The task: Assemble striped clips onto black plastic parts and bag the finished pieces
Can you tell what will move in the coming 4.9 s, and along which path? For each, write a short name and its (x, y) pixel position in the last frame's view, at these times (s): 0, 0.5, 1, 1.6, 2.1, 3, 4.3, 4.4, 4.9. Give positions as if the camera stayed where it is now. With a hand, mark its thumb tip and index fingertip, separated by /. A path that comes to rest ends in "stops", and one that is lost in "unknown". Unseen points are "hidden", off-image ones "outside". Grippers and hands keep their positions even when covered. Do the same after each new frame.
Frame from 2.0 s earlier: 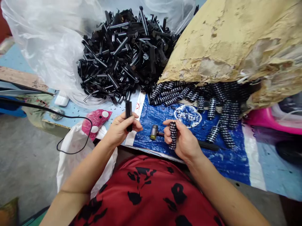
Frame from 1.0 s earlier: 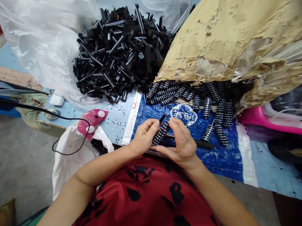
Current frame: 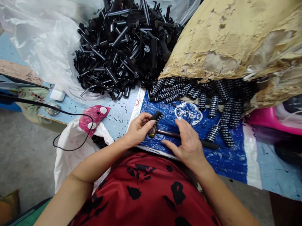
small mallet with yellow tip: (179, 136) (170, 130) (170, 140) (180, 141) (180, 141) (180, 141) (180, 141) (179, 140) (167, 128)
black plastic part: (154, 118) (142, 120) (140, 119) hidden hidden hidden hidden hidden hidden
striped clip: (155, 122) (143, 122) (141, 121) hidden hidden hidden hidden hidden hidden
black plastic part: hidden hidden hidden hidden (111, 100) (155, 121) (153, 119) (144, 118) (141, 119)
striped clip: hidden hidden hidden hidden (169, 106) (174, 132) (154, 121) (144, 120) (142, 121)
left hand: (156, 122)/(154, 121) (148, 125)/(143, 124) (136, 126)/(133, 124) (126, 104)/(123, 97) (117, 111)/(117, 112) (162, 125)/(158, 123) (155, 124)/(155, 121) (150, 122)/(149, 118) (147, 126)/(142, 123)
right hand: (164, 141)/(175, 123) (169, 129)/(167, 128) (169, 142)/(165, 137) (173, 109)/(171, 101) (170, 110)/(169, 105) (185, 115)/(168, 120) (162, 145)/(171, 125) (171, 141)/(173, 131) (165, 131)/(163, 127)

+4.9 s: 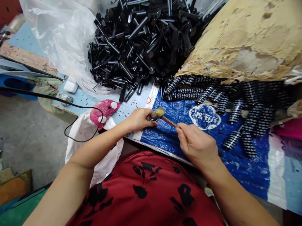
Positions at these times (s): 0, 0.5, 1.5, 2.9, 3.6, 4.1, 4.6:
small mallet with yellow tip: (180, 129) (180, 141) (189, 142) (189, 142) (189, 142) (179, 129) (169, 142)
black plastic part: (152, 117) (141, 119) hidden hidden hidden hidden hidden
striped clip: (153, 119) (142, 121) hidden hidden hidden hidden hidden
black plastic part: (129, 95) (129, 95) (129, 100) (177, 118) (168, 118) (150, 117) (150, 117)
striped clip: hidden hidden (208, 91) (177, 129) (166, 122) (151, 119) (153, 119)
left hand: (158, 125)/(152, 121) (139, 128)/(136, 124) (129, 102)/(129, 103) (177, 119)/(175, 127) (169, 123)/(166, 120) (157, 124)/(151, 121) (150, 123)/(146, 120)
right hand: (178, 132)/(176, 127) (178, 144)/(174, 138) (205, 100)/(201, 95) (168, 143)/(194, 120) (170, 146)/(185, 125) (178, 128)/(176, 128) (168, 142)/(164, 138)

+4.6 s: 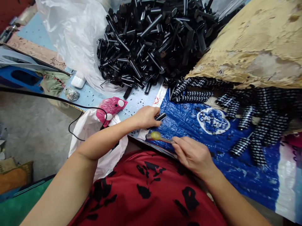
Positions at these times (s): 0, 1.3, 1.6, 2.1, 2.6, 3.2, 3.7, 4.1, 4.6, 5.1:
small mallet with yellow tip: (176, 144) (205, 145) (205, 145) (205, 145) (205, 145) (205, 145) (202, 145) (188, 130) (180, 141) (195, 144)
black plastic part: (128, 92) (150, 116) (160, 120) (182, 121) (184, 125) (183, 128) (162, 114) (159, 118) (158, 116) hidden
striped clip: (194, 97) (198, 107) (212, 118) (213, 134) (191, 129) (185, 135) (162, 116) (160, 120) (158, 118) hidden
left hand: (157, 124)/(153, 120) (152, 104)/(149, 112) (167, 116)/(163, 114) (192, 123)/(183, 123) (197, 130)/(186, 131) (191, 126)/(188, 127) (169, 120)/(167, 115) (163, 126)/(157, 122) (153, 123)/(150, 120) (153, 97)/(151, 95)
right hand: (175, 144)/(171, 139) (203, 113)/(204, 108) (237, 111)/(219, 113) (229, 118)/(202, 118) (178, 144)/(209, 119) (174, 147)/(200, 125) (190, 142)/(192, 135) (184, 128)/(182, 128) (175, 141)/(173, 137) (188, 131)/(190, 126)

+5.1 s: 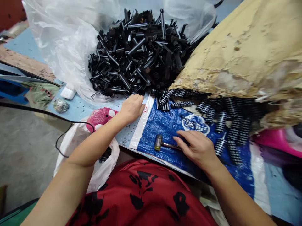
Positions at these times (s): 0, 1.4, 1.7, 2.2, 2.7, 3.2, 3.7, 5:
small mallet with yellow tip: (183, 149) (195, 151) (195, 151) (195, 151) (195, 151) (190, 150) (183, 142) (192, 148)
black plastic part: hidden (166, 126) (180, 133) (175, 129) (176, 135) (153, 125) (152, 126) hidden
striped clip: (182, 104) (191, 141) (188, 135) (179, 143) (175, 142) (153, 127) (152, 128) hidden
left hand: (143, 106)/(142, 104) (172, 128)/(167, 128) (191, 142)/(185, 135) (174, 125)/(174, 137) (183, 135)/(178, 136) (156, 128)/(155, 125) (155, 132)/(149, 127) (119, 91)/(119, 94)
right hand: (177, 137)/(178, 132) (203, 124)/(183, 124) (201, 127)/(183, 122) (166, 155)/(194, 132) (166, 153)/(188, 133) (185, 148)/(184, 145) (176, 145)/(172, 138) (169, 101)/(177, 94)

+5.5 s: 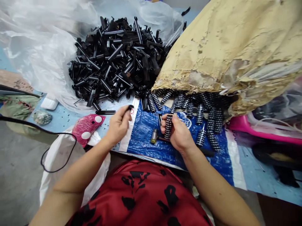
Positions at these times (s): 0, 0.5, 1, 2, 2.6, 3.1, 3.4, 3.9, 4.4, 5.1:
small mallet with yellow tip: (180, 144) (180, 144) (180, 144) (181, 144) (155, 155) (189, 154) stops
black plastic part: (129, 109) (160, 131) (154, 129) (141, 130) (142, 127) hidden hidden hidden hidden hidden
striped clip: (168, 127) (169, 128) (159, 143) (142, 132) (142, 129) hidden hidden hidden hidden hidden
black plastic part: (160, 121) (160, 121) (160, 121) (160, 121) (160, 121) (160, 121) (158, 116) (153, 123) (160, 131) (161, 133)
striped clip: hidden hidden (175, 106) (175, 106) (175, 106) (175, 106) (175, 105) (189, 126) (177, 139) (165, 137)
left hand: (130, 112)/(131, 109) (171, 138)/(165, 134) (155, 127)/(158, 135) (145, 136)/(139, 133) (143, 133)/(139, 130) (148, 136)/(144, 132) (158, 119)/(155, 119) (158, 118)/(154, 121) (168, 132)/(161, 136) (170, 137)/(165, 137)
right hand: (174, 113)/(163, 117) (176, 125)/(163, 119) (152, 155)/(170, 130) (177, 145)/(172, 139) (154, 155)/(152, 150) (178, 136)/(179, 132) (171, 110)/(178, 107) (204, 112)/(189, 116) (190, 122)/(169, 125) (158, 151)/(175, 128)

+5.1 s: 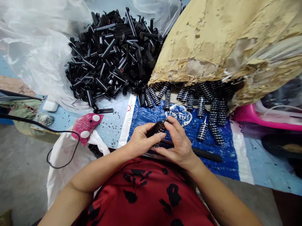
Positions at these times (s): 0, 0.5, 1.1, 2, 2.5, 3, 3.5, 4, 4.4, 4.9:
small mallet with yellow tip: (189, 149) (189, 149) (189, 149) (160, 142) (147, 148) (142, 143) (166, 140) (172, 139) stops
black plastic part: (155, 129) (154, 129) (152, 130) (138, 125) (140, 125) (133, 123) hidden hidden hidden hidden
striped clip: (160, 132) (157, 139) (152, 135) (139, 127) (141, 127) (134, 124) hidden hidden hidden hidden
black plastic part: (103, 111) (103, 111) (103, 111) (103, 111) (103, 111) (103, 111) (103, 111) (114, 111) (125, 110) (146, 125)
striped clip: (168, 100) (168, 100) (168, 100) (168, 100) (168, 100) (168, 100) (168, 100) (168, 100) (169, 128) (167, 134)
left hand: (164, 133)/(161, 133) (156, 124)/(156, 135) (154, 128)/(154, 129) (143, 133)/(138, 128) (144, 131)/(138, 128) (138, 128)/(131, 126) (105, 129)/(105, 127) (109, 112)/(110, 112) (127, 115)/(124, 119) (147, 126)/(147, 130)
right hand: (154, 148)/(168, 123) (150, 153)/(166, 128) (154, 153)/(166, 127) (159, 141)/(156, 134) (147, 148)/(147, 145) (143, 143)/(142, 140) (162, 139)/(165, 134) (164, 103)/(171, 97) (172, 117)/(163, 120) (171, 120)/(158, 123)

